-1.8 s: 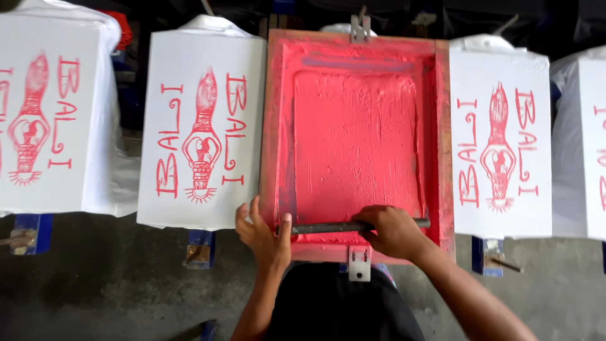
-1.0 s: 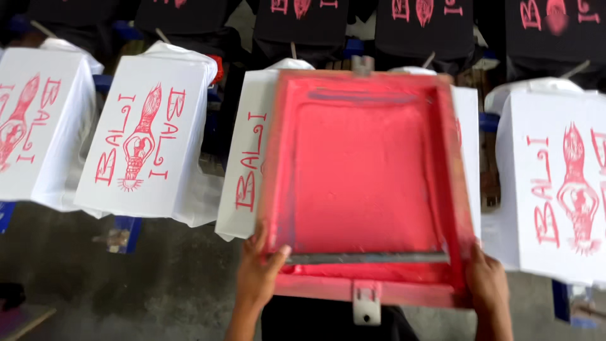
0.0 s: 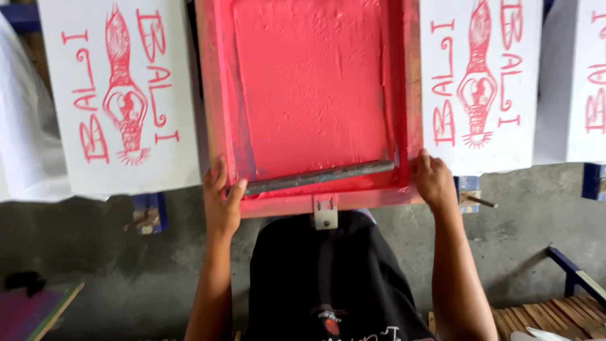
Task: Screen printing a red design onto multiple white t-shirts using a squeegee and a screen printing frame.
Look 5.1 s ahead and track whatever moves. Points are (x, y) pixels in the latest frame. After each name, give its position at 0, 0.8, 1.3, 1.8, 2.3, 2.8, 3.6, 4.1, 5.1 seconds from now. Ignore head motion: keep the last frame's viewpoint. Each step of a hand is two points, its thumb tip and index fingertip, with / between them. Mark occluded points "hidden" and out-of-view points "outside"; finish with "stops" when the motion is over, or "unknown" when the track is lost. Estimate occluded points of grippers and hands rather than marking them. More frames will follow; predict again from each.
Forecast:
wooden screen printing frame with red ink: (311, 85) (315, 82) (315, 82) (315, 82) (315, 82) (309, 95) (292, 84) (310, 104) (257, 101)
long dark squeegee: (317, 177) (316, 55) (321, 85) (323, 170) (328, 169) (334, 198) (314, 109) (312, 191) (254, 183)
left hand: (245, 183)/(224, 159) (246, 60)/(248, 41) (256, 100)/(258, 86) (261, 187)/(267, 176) (323, 222)/(324, 240) (320, 231)/(321, 250) (289, 227)/(281, 244) (225, 192)/(196, 168) (140, 186)/(129, 163)
right hand: (418, 148)/(414, 171) (364, 73)/(391, 43) (361, 93)/(381, 74) (368, 165)/(384, 163) (331, 175)/(324, 162) (337, 205)/(328, 193) (309, 102)/(302, 102) (423, 160)/(426, 166) (372, 165)/(367, 194)

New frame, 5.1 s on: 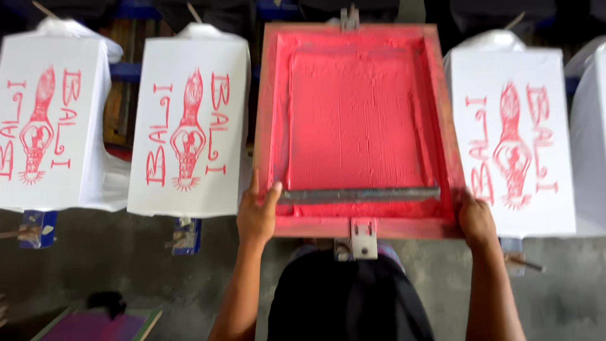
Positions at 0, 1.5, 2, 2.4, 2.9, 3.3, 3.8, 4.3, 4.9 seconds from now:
wooden screen printing frame with red ink: (355, 128) (358, 121) (358, 121) (357, 120) (357, 126) (357, 126) (355, 116) (369, 129) (368, 140)
long dark squeegee: (360, 195) (370, 145) (366, 197) (372, 191) (380, 213) (362, 91) (367, 161) (373, 198) (371, 203)
left hand: (276, 186)/(255, 169) (311, 151)/(318, 140) (334, 225)/(326, 209) (363, 244)/(362, 260) (365, 252)/(362, 269) (362, 252)/(363, 267) (290, 205)/(291, 204) (304, 188)/(272, 165) (291, 200)/(259, 177)
right hand: (465, 189)/(460, 216) (406, 158)/(424, 140) (411, 199)/(424, 189) (376, 198)/(368, 184) (384, 215)/(376, 210) (362, 92)/(362, 95) (370, 159)/(361, 160) (463, 181)/(454, 200) (476, 185)/(476, 211)

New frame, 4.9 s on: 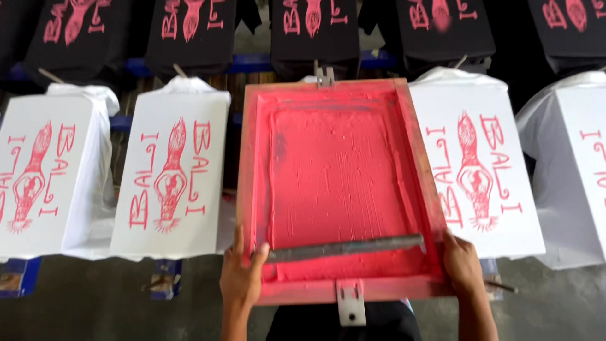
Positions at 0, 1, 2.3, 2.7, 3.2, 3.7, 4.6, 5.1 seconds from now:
wooden screen printing frame with red ink: (339, 188) (324, 161) (325, 163) (325, 163) (323, 167) (323, 169) (327, 175) (321, 178)
long dark squeegee: (343, 248) (326, 236) (334, 237) (332, 242) (340, 241) (327, 208) (322, 235) (318, 248)
left hand: (262, 246)/(237, 224) (268, 232)/(245, 209) (279, 248)/(284, 238) (319, 283)/(304, 301) (328, 294)/(326, 310) (326, 293)/(317, 309) (257, 227)/(238, 217) (234, 242)/(212, 216)
right hand: (446, 229)/(448, 255) (409, 225)/(410, 229) (370, 241)/(389, 235) (357, 249)/(359, 237) (333, 241)/(333, 236) (326, 203)/(325, 208) (323, 234)/(327, 209) (426, 226)/(414, 255)

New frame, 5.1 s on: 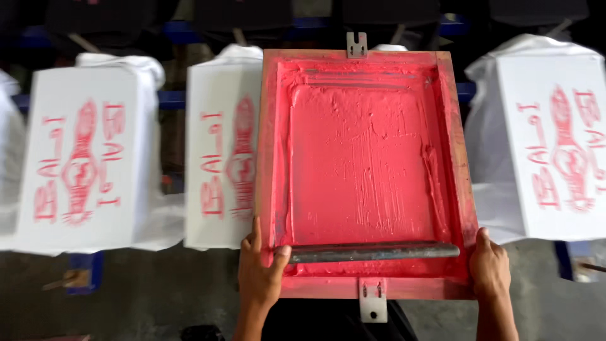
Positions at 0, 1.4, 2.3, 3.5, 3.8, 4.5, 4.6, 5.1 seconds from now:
wooden screen printing frame with red ink: (362, 172) (356, 149) (356, 149) (356, 155) (358, 157) (349, 154) (349, 154) (362, 165)
long dark squeegee: (371, 252) (356, 220) (371, 203) (389, 241) (372, 199) (367, 199) (363, 224) (375, 234)
left hand: (285, 248)/(255, 218) (303, 233)/(302, 218) (309, 218)/(318, 201) (366, 280)/(365, 295) (366, 278)/(362, 294) (306, 250)/(305, 269) (280, 233)/(261, 224) (292, 234)/(265, 207)
right hand: (486, 228)/(469, 257) (393, 222)/(407, 205) (419, 210)/(429, 194) (383, 245)/(375, 235) (369, 197)/(367, 199) (365, 196)/(358, 200) (360, 226)/(352, 221) (460, 211)/(451, 225)

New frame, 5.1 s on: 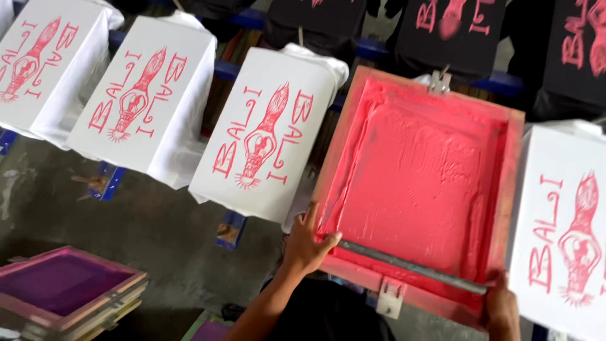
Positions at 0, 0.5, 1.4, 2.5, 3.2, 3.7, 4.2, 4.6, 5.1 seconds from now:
wooden screen printing frame with red ink: (417, 194) (299, 162) (353, 165) (363, 163) (363, 163) (362, 162) (361, 163) (359, 171) (361, 170)
long dark squeegee: (409, 265) (282, 229) (326, 238) (375, 138) (342, 235) (350, 233) (347, 227) (374, 110) (336, 228)
left hand: (339, 234)/(316, 201) (198, 204)/(188, 178) (267, 209)/(260, 184) (322, 125)/(330, 115) (304, 263)/(289, 273) (321, 279)/(305, 294) (316, 280)/(306, 291) (316, 282)/(302, 291) (270, 197)/(250, 179)
right hand: (502, 275)/(485, 286) (389, 229)/(375, 254) (420, 265)/(422, 256) (408, 159)/(427, 149) (366, 253)/(375, 246) (344, 240)/(346, 230) (344, 231)/(345, 225) (370, 110)/(370, 104) (329, 229)/(327, 221)

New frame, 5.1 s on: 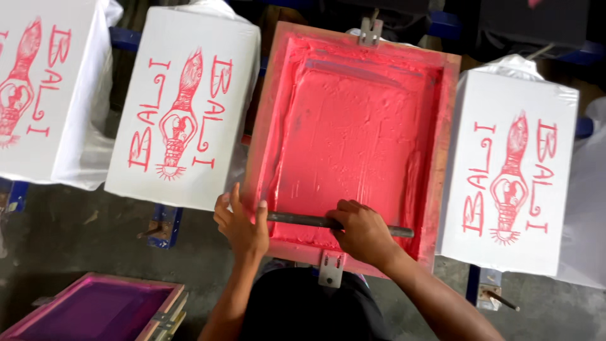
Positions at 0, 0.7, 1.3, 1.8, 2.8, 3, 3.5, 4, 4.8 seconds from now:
wooden screen printing frame with red ink: (352, 152) (354, 158) (333, 142) (336, 137) (335, 141) (335, 141) (335, 141) (335, 141) (333, 148)
long dark squeegee: (339, 224) (356, 240) (327, 207) (320, 215) (353, 46) (345, 94) (326, 223) (333, 219) (337, 182)
left hand: (263, 204)/(237, 186) (269, 235)/(242, 204) (243, 190)/(223, 172) (249, 202)/(232, 177) (294, 46)/(302, 24) (287, 86)/(291, 75) (269, 219)/(274, 214) (309, 259)/(299, 276) (311, 271)/(304, 285)
right hand: (332, 227)/(328, 219) (464, 223)/(450, 247) (428, 204)/(419, 212) (414, 215)/(409, 215) (389, 64)/(413, 35) (380, 114)/(400, 97) (368, 236)/(384, 233) (335, 227)/(336, 217) (340, 180)/(334, 184)

